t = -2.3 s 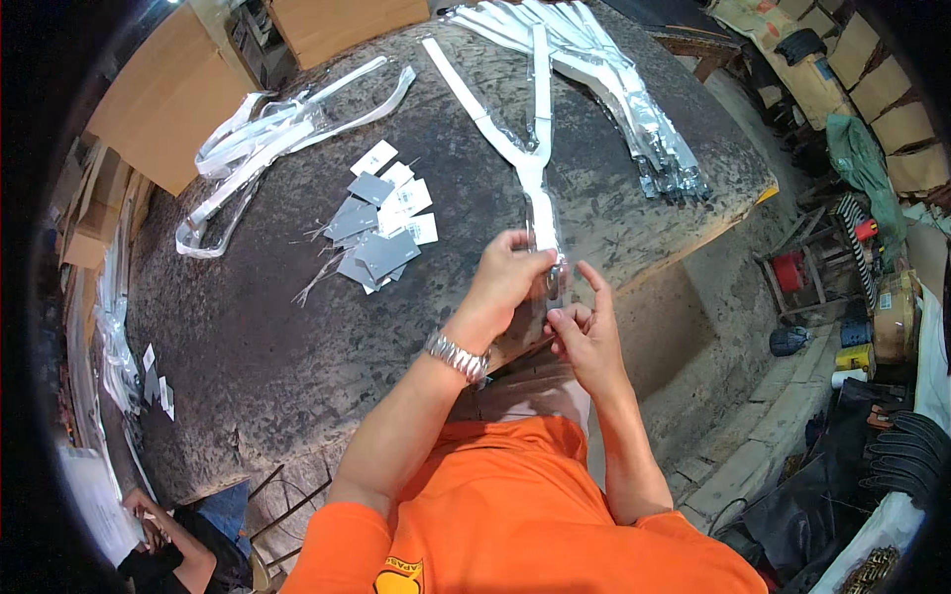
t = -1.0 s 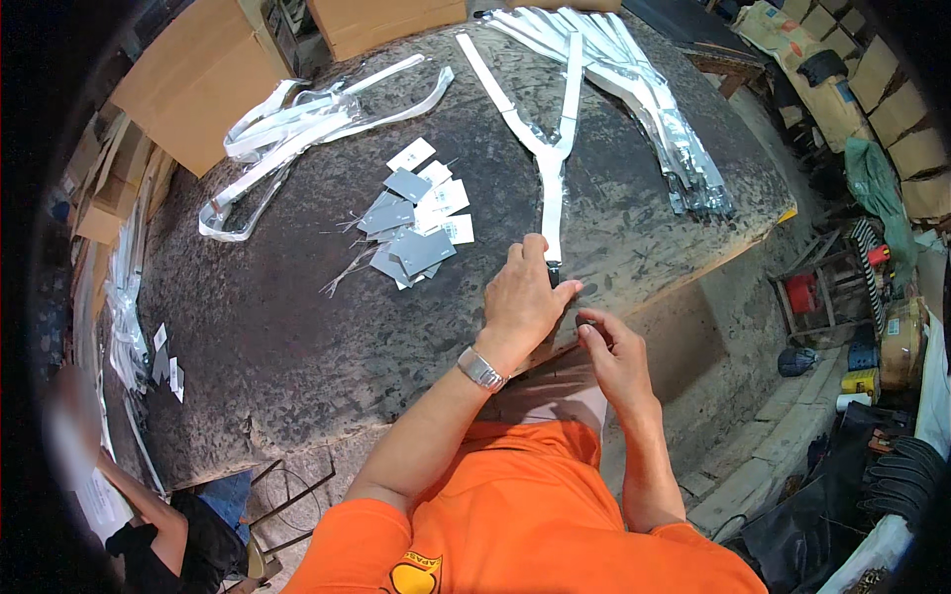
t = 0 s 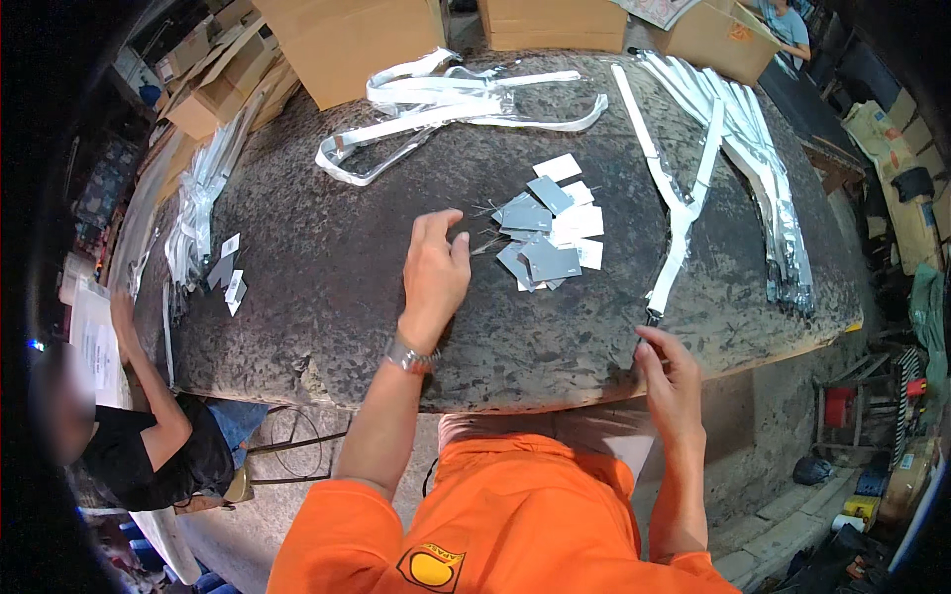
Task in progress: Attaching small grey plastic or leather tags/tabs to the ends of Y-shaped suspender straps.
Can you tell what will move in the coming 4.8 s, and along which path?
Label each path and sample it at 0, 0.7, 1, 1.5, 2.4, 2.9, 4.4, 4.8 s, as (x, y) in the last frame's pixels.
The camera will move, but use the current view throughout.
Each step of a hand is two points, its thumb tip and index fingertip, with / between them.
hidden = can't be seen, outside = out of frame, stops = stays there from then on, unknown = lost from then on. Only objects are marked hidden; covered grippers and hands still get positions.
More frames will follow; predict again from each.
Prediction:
grey hang tag with string: (548, 195) (541, 186) (538, 182) (560, 181) (683, 413) (662, 379) (647, 393) (646, 378)
left hand: (467, 236)/(462, 216) (500, 217)/(497, 195) (510, 227)/(502, 207) (499, 214)/(487, 189) (652, 326)/(642, 296) (639, 330)/(638, 314) (628, 309)/(624, 305) (649, 327)/(651, 324)
right hand: (644, 346)/(641, 331) (536, 191)/(526, 186) (559, 165)/(552, 164) (586, 136)/(584, 137) (705, 375)/(701, 375) (676, 351)/(672, 353) (660, 363)/(659, 356) (664, 368)/(661, 358)

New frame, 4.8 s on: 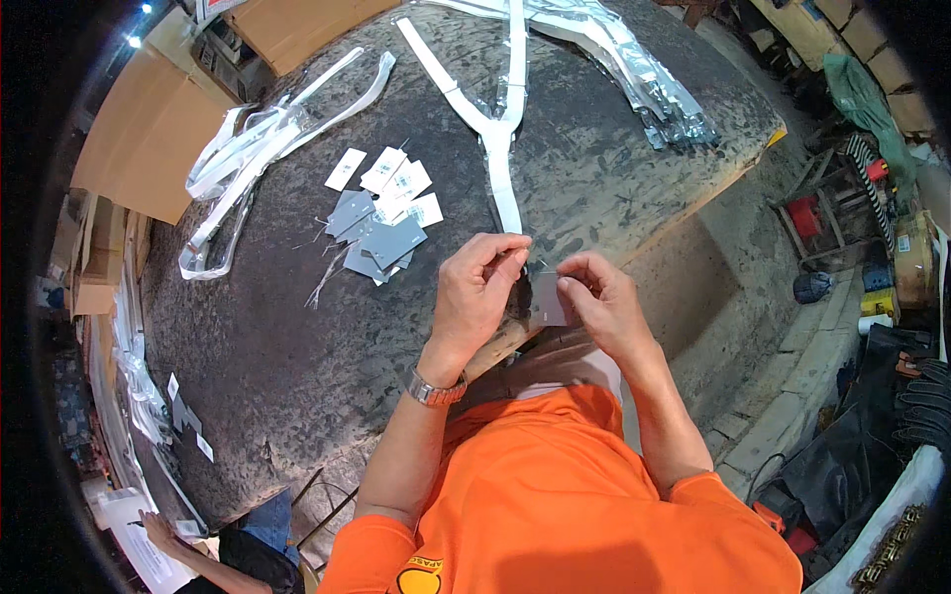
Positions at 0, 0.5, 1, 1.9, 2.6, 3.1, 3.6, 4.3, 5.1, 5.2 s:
white Y-shaped suspender in clear wrap: (496, 137) (497, 138) (499, 138) (498, 136) (501, 135) (503, 133) (508, 140) (527, 143) stops
grey hang tag with string: (553, 300) (555, 289) (554, 287) (552, 287) (555, 253) (555, 226) (598, 231) (581, 270) stops
left hand: (518, 251)/(522, 245) (532, 268)/(530, 260) (529, 268)/(530, 261) (536, 265)/(535, 260) (528, 279)/(529, 269) (545, 248)/(544, 245) (523, 211)/(521, 212) (555, 187)/(569, 202) (544, 180)/(577, 199) (549, 181)/(578, 199)
right hand: (568, 281)/(560, 271) (568, 266)/(569, 257) (564, 265)/(564, 255) (555, 270)/(556, 244) (574, 252)/(578, 228) (578, 244)/(582, 224) (615, 224)/(592, 219) (605, 263)/(598, 261) (595, 258)/(590, 262) (594, 260)/(589, 264)

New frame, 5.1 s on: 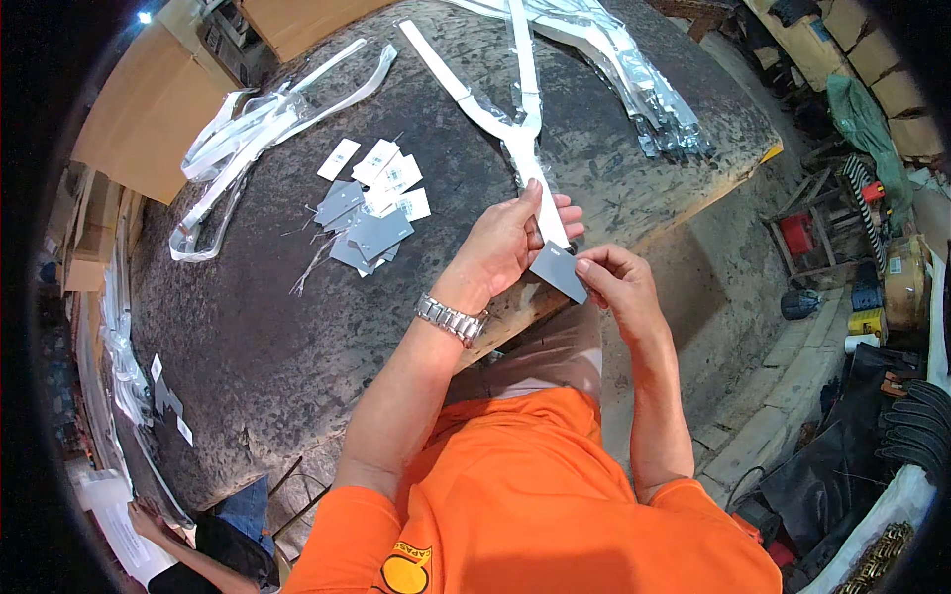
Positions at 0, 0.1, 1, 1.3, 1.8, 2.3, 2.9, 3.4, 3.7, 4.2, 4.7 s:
white Y-shaped suspender in clear wrap: (520, 143) (520, 143) (518, 144) (519, 144) (519, 144) (519, 149) (522, 153) (522, 155) (524, 156) stops
grey hang tag with string: (560, 272) (558, 272) (569, 259) (570, 257) (571, 255) (563, 270) (568, 269) (560, 250) (561, 246) (554, 246) (561, 236)
left hand: (534, 181)/(566, 202) (539, 182)/(567, 202) (539, 195)/(562, 197) (539, 199)/(561, 196) (533, 198)/(559, 201) (559, 224)/(560, 212) (559, 232)/(556, 225) (561, 239)/(556, 236) (568, 249)/(562, 244) (562, 279)/(560, 250) (545, 235)/(546, 239)
right hand: (580, 261)/(575, 265) (579, 263)/(574, 266) (589, 255)/(584, 257) (591, 252)/(587, 253) (593, 251)/(588, 254) (580, 265)/(576, 265) (583, 262)/(577, 259) (582, 259)/(583, 241) (581, 283)/(587, 252) (576, 278)/(579, 263) (584, 261)/(586, 247)

